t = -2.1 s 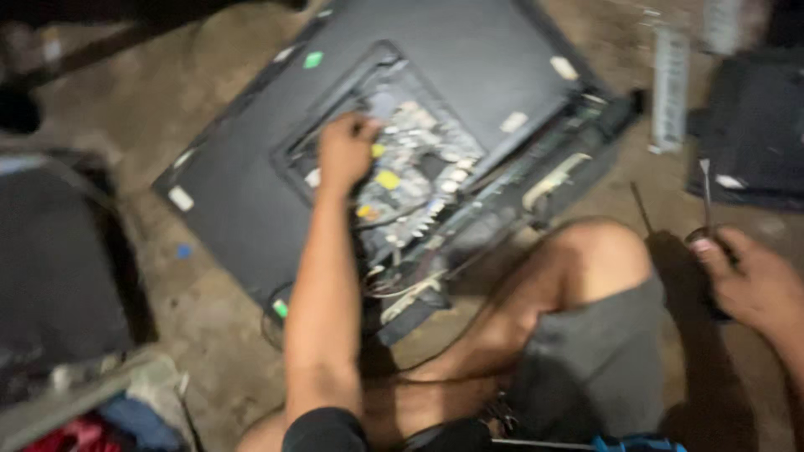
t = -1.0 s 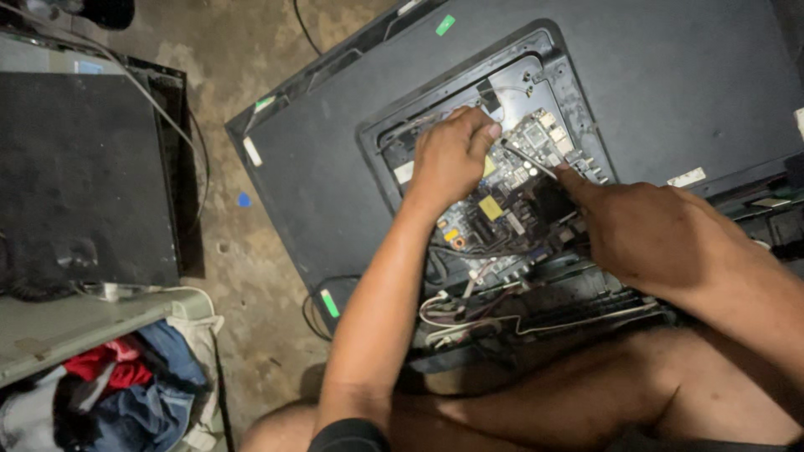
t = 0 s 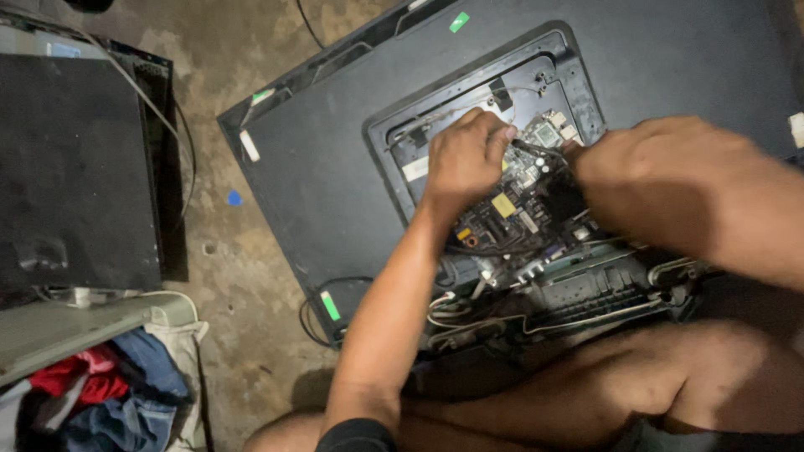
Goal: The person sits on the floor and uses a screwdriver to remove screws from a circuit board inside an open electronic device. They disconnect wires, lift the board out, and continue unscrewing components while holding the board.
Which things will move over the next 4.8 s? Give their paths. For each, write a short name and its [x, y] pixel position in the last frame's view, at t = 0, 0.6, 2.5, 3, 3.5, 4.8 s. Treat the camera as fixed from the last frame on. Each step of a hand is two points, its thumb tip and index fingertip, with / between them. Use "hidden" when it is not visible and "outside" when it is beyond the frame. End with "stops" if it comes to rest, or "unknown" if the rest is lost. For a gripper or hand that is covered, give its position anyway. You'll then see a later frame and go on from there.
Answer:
circuit board with yellow components: [521, 198] [521, 198] [521, 198] [536, 201] [540, 280] [607, 397]
left hand: [511, 131]/[502, 134] [509, 128]/[502, 130] [381, 312]/[368, 293] [313, 316]/[304, 301] [309, 325]/[302, 311] [329, 427]/[325, 388]
right hand: [604, 184]/[616, 179] [593, 188]/[608, 170] outside [599, 178]/[645, 150] [618, 252]/[619, 249] [733, 405]/[725, 379]

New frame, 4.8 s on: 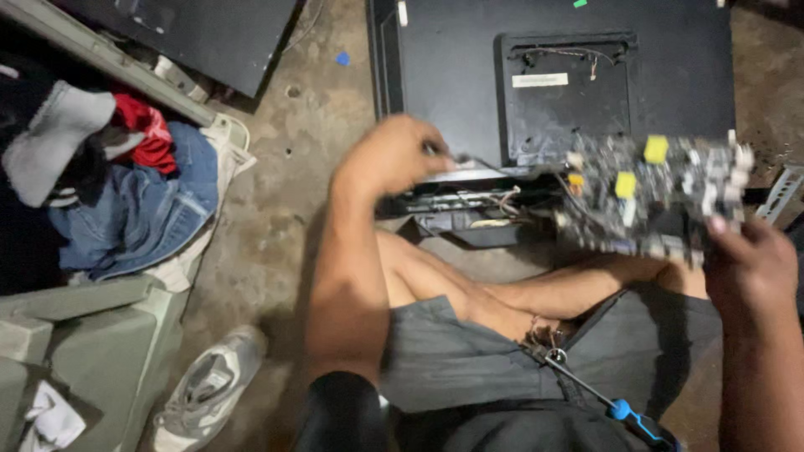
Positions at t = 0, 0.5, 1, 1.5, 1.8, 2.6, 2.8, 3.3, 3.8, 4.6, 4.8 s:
circuit board with yellow components: [653, 198] [640, 254] [630, 260] [632, 258] [628, 257] [592, 158] [575, 174] [548, 176] [526, 174] [564, 180] [572, 185]
left hand: [455, 168]/[446, 151] [516, 199]/[503, 176] [530, 236]/[528, 225] [539, 223]/[534, 215] [556, 198]/[554, 180] [553, 122]/[560, 132] [544, 115]/[551, 143] [503, 108]/[532, 136] [467, 114]/[500, 141] [485, 124]/[519, 150] [508, 131]/[527, 153]
right hand: [719, 225]/[713, 216] [671, 298]/[668, 295] [658, 307]/[659, 305] [670, 313]/[662, 290] [661, 314]/[661, 294] [540, 200]/[560, 206] [585, 194]/[572, 206] [590, 231]/[582, 209] [581, 243]/[575, 239] [623, 202]/[612, 187] [642, 201]/[628, 179]

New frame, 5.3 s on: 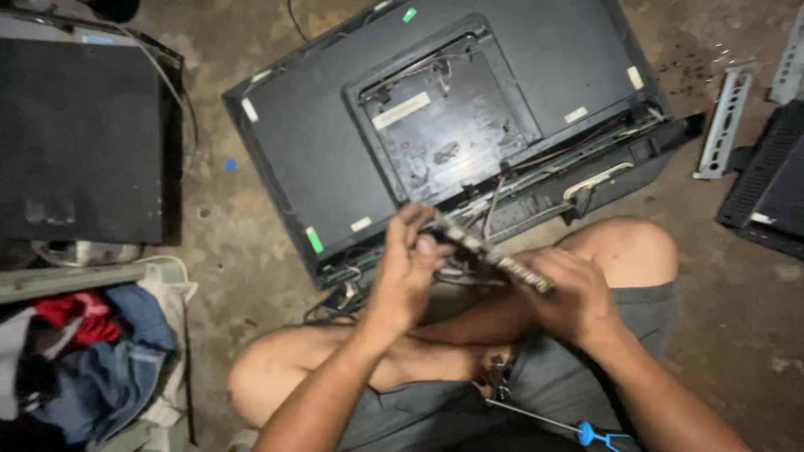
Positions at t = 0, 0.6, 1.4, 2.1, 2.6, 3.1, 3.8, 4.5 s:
circuit board with yellow components: [484, 254] [529, 233] [525, 246] [536, 238] [536, 238] [536, 238] [539, 229] [549, 226]
left hand: [424, 240]/[418, 210] [470, 243]/[456, 221] [484, 249]/[466, 222] [507, 179]/[501, 183] [521, 174]/[509, 178] [525, 180]/[513, 183] [549, 194]/[533, 180] [541, 200]/[529, 181]
right hand: [521, 280]/[518, 256] [580, 248]/[581, 239] [538, 183]/[543, 162] [536, 173]/[528, 163] [535, 163]/[533, 160] [539, 162]/[535, 156] [624, 147]/[625, 137] [616, 157]/[627, 143]

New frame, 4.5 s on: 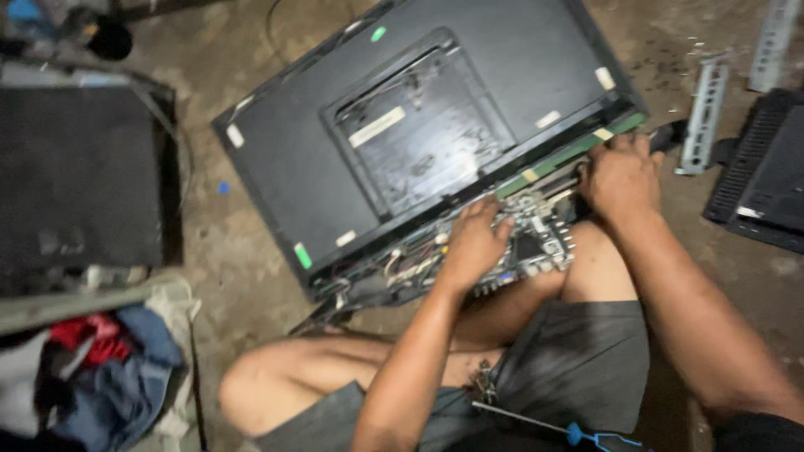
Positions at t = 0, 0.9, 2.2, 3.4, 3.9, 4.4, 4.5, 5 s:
circuit board with yellow components: [521, 245] [499, 264] [503, 246] [519, 248] stops
left hand: [510, 221]/[498, 202] [471, 308]/[474, 277] [466, 295]/[465, 281] [409, 327]/[412, 319] [401, 298]/[395, 279] [412, 320]/[405, 284] [412, 310]/[404, 295] [417, 294]/[409, 267]
right hand: [582, 173]/[592, 158] [531, 216]/[532, 204] [665, 431]/[664, 417] [634, 425]/[635, 397] [619, 391]/[625, 350] [707, 370]/[727, 354] [699, 365]/[713, 338] [732, 361]/[729, 356]

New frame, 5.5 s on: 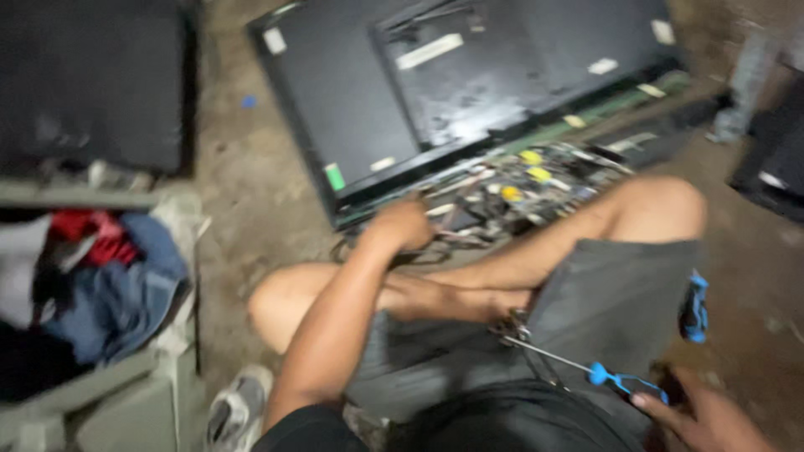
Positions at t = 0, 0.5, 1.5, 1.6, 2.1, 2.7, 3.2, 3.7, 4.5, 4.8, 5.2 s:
long screwdriver with blue and black handle: [597, 373] [643, 305] [380, 145] [389, 150] [379, 146] [380, 150] [379, 171] [343, 197] [382, 195] [376, 197] [364, 205]
left hand: [432, 230]/[417, 202] [437, 218]/[430, 198] [439, 225]/[431, 197] [439, 226]/[431, 197] [442, 227]/[432, 198] [442, 232]/[432, 200] [444, 223]/[436, 201] [438, 207]/[430, 182] [434, 194]/[437, 195] [438, 194]/[441, 194] [436, 201]/[442, 196]
right hand: [646, 402]/[660, 371] [626, 260]/[646, 226] [479, 187]/[482, 161] [487, 190]/[494, 163] [481, 191]/[485, 165] [481, 194]/[486, 169] [482, 209]/[446, 176] [438, 210]/[404, 173] [451, 196]/[448, 168] [458, 207]/[450, 179] [448, 230]/[438, 186]

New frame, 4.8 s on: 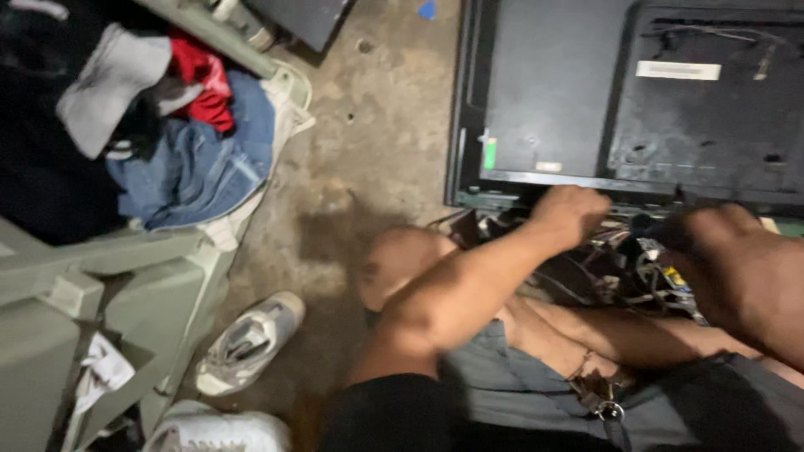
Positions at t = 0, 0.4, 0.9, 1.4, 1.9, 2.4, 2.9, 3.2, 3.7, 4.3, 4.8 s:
long screwdriver with blue and black handle: [642, 226] [643, 237] [643, 236] [650, 236] [710, 234] [670, 230] [668, 243] [674, 235] [615, 228] [658, 225] [675, 233]
dark gray TV display panel: [685, 94] [685, 94] [685, 94] [685, 94] [715, 101] [725, 103] [719, 107] [720, 104] [716, 104] [714, 103] [741, 98]
left hand: [597, 215]/[595, 216] [591, 221]/[597, 218] [590, 215]/[600, 207] [599, 213]/[605, 205] [617, 200]/[627, 189] [531, 196]/[537, 196] [536, 215]/[537, 213] [537, 218]/[538, 214] [520, 211]/[520, 205] [525, 208]/[525, 207] [523, 213]/[524, 210]
right hand: [671, 262]/[679, 226] [663, 287]/[672, 231] [678, 274]/[668, 228] [687, 278]/[662, 247] [749, 299]/[753, 270] [720, 283]/[732, 256] [705, 291]/[703, 262] [709, 277]/[714, 246] [644, 274]/[641, 241] [695, 272]/[696, 238] [710, 280]/[707, 247]

